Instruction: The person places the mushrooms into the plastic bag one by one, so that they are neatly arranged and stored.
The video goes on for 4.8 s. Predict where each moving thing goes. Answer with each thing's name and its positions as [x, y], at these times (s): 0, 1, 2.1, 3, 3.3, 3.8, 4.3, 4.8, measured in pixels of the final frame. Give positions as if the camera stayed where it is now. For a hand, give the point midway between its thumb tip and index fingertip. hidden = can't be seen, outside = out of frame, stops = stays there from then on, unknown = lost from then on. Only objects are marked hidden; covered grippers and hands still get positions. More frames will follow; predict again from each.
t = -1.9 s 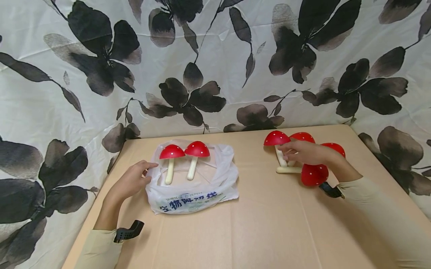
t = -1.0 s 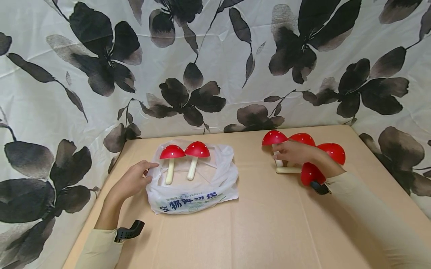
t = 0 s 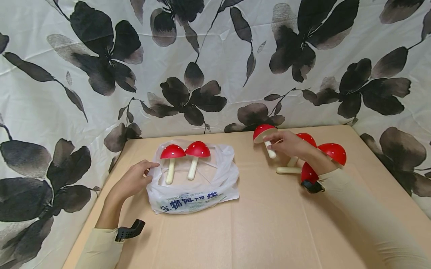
red-capped toy mushroom: [266, 138] [239, 126] [214, 145] [218, 148] [219, 149] [215, 148] [219, 151] [217, 154]
right hand: [266, 143] [237, 134] [207, 158] [214, 162] [216, 161] [210, 158] [222, 162] [223, 164]

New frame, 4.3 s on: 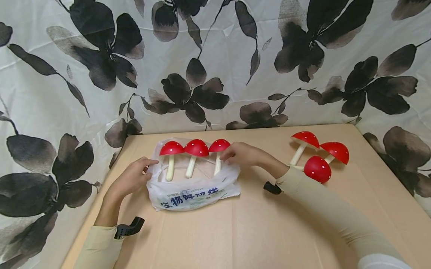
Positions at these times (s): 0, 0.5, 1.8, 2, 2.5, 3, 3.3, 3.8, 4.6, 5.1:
red-capped toy mushroom: [312, 170] [312, 170] [312, 170] [312, 170] [312, 170] [312, 170] [312, 170] [314, 184] [297, 189] [279, 184]
right hand: [223, 162] [224, 164] [236, 164] [241, 162] [258, 157] [276, 158] [283, 161] [284, 170] [271, 163] [271, 150]

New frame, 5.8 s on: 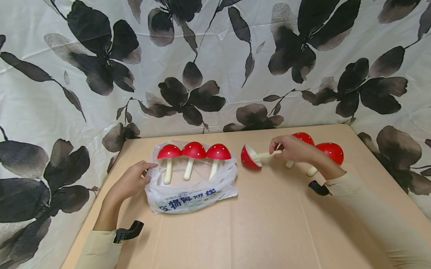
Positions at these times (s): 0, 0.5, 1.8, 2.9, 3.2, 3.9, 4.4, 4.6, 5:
red-capped toy mushroom: [255, 158] [255, 160] [247, 145] [226, 137] [219, 138] [198, 142] [182, 144] [176, 150] [172, 153]
right hand: [273, 155] [272, 164] [254, 153] [231, 147] [223, 148] [202, 150] [185, 155] [181, 159] [174, 164]

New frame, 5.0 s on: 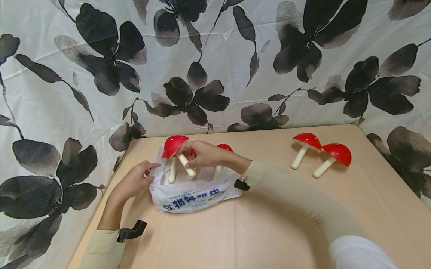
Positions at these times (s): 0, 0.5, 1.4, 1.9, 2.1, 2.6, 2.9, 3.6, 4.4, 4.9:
red-capped toy mushroom: [178, 152] [173, 157] [174, 164] [175, 163] [175, 163] [173, 164] [170, 167] [166, 174] stops
right hand: [179, 163] [173, 171] [176, 183] [179, 162] [178, 157] [175, 160] [173, 163] [167, 171] [166, 171] [176, 167]

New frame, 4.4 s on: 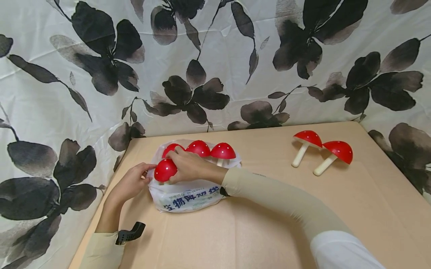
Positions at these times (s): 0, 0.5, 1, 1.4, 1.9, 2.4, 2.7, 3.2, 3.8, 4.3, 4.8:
right hand: [166, 171] [176, 166] [201, 160] [221, 153] [243, 152] [267, 152] [276, 153] [287, 154] [294, 150] [294, 154] [294, 154]

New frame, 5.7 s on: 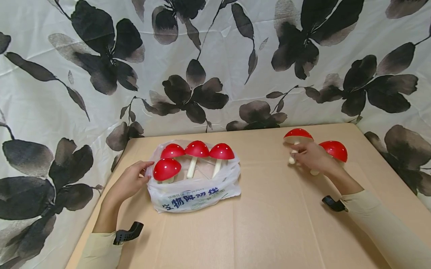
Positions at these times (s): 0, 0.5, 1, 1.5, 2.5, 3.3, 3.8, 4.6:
red-capped toy mushroom: [297, 140] [292, 140] [278, 133] [270, 136] [251, 134] [221, 138] [204, 149] [193, 157]
right hand: [290, 150] [288, 149] [283, 144] [275, 146] [253, 142] [222, 150] [204, 161] [195, 173]

